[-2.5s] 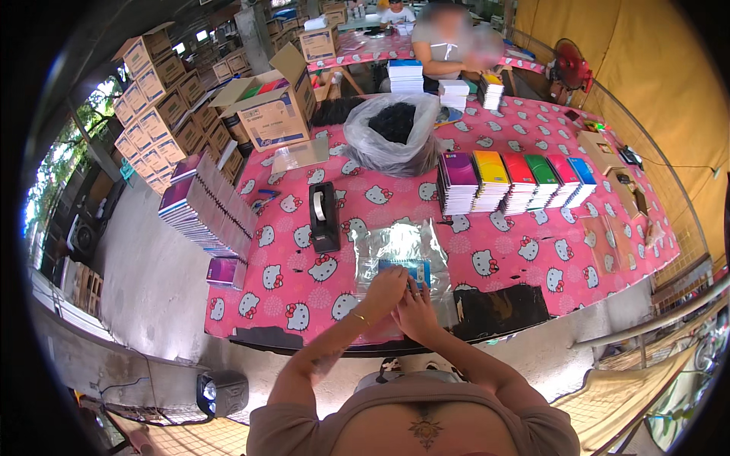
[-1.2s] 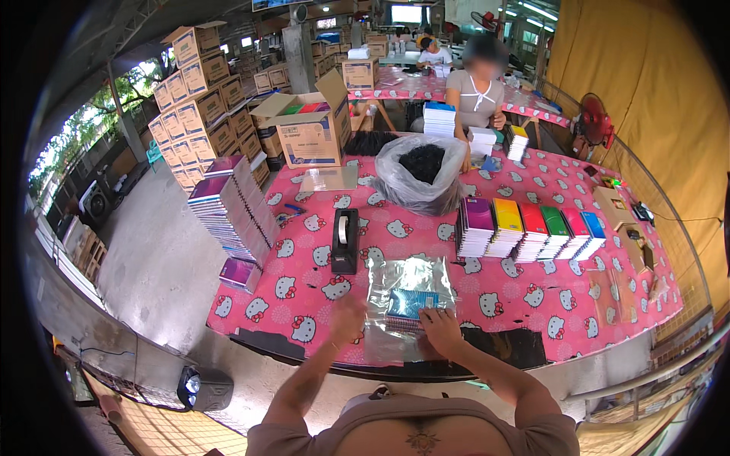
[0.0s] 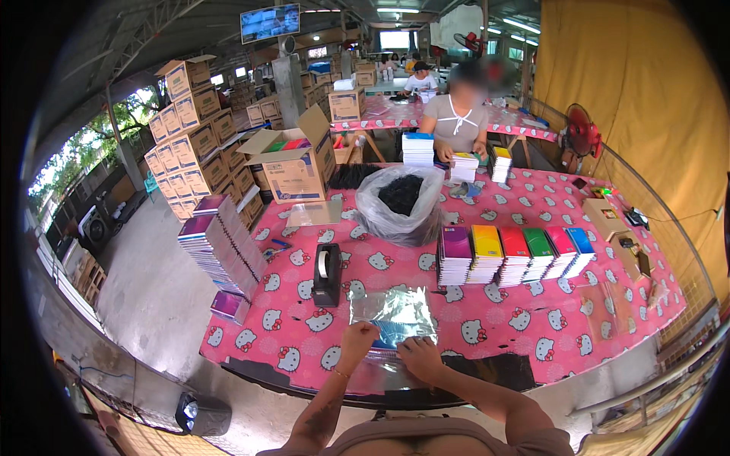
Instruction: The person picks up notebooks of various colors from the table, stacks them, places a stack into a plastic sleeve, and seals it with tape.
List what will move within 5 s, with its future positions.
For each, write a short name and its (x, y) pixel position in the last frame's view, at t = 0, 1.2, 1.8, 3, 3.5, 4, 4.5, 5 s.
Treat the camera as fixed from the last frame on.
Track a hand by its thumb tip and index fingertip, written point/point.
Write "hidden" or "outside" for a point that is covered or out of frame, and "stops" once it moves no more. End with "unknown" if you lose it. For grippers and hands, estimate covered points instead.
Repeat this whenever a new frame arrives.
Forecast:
left hand: (374, 328)/(373, 329) (387, 355)/(373, 355) (375, 339)/(368, 315) (366, 322)/(371, 313) (391, 316)/(395, 315) (383, 320)/(380, 304) (385, 336)/(387, 322) (392, 322)/(385, 317)
right hand: (399, 356)/(399, 348) (396, 355)/(394, 340) (413, 300)/(408, 296) (378, 337)/(379, 321) (410, 349)/(402, 326) (397, 316)/(392, 302) (400, 334)/(398, 325) (399, 327)/(404, 306)

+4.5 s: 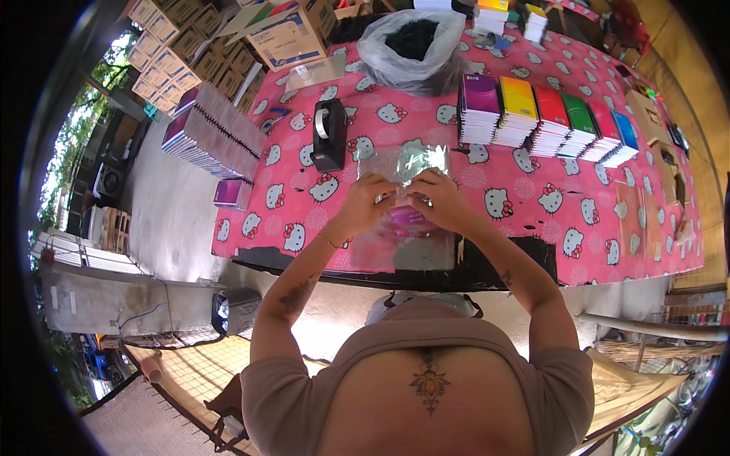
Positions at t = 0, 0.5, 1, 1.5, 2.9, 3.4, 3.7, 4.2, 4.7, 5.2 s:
stack of spiral notebooks in clear plastic wrap: (406, 210) (412, 205) (407, 204) (408, 203) (413, 195) (416, 214) (404, 217) (408, 216) (406, 213) (413, 214)
left hand: (396, 203)/(398, 186) (406, 186)/(398, 180) (320, 149)/(317, 151) (310, 153)/(306, 155) (399, 215)/(387, 189) (357, 170)/(359, 164) (320, 146)/(322, 147) (344, 174)/(347, 169) (367, 190)/(372, 183) (391, 193)/(396, 188)
right hand: (414, 202)/(411, 191) (413, 193)/(420, 167) (412, 190)/(418, 172) (417, 188)/(423, 172) (431, 204)/(428, 189) (431, 192)/(430, 175) (404, 216)/(407, 202) (400, 216)/(408, 198) (398, 217)/(404, 195) (432, 216)/(445, 184)

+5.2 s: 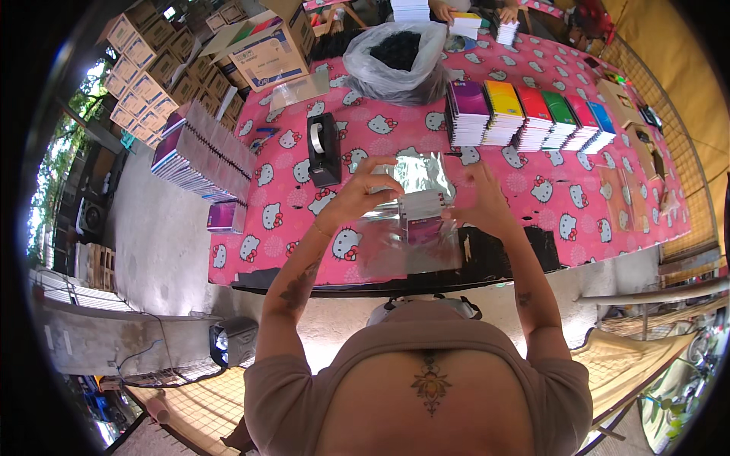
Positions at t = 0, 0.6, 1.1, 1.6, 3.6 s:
stack of spiral notebooks in clear plastic wrap: (423, 217) (422, 216) (427, 221) (423, 222) (353, 218)
left hand: (399, 199)/(404, 194) (414, 187)/(404, 160) (415, 221)/(418, 200) (422, 201)/(416, 187) (347, 227)/(328, 212)
right hand: (442, 217)/(450, 185) (431, 206)/(427, 185) (435, 224)/(424, 200) (432, 201)/(434, 177) (453, 223)/(447, 207)

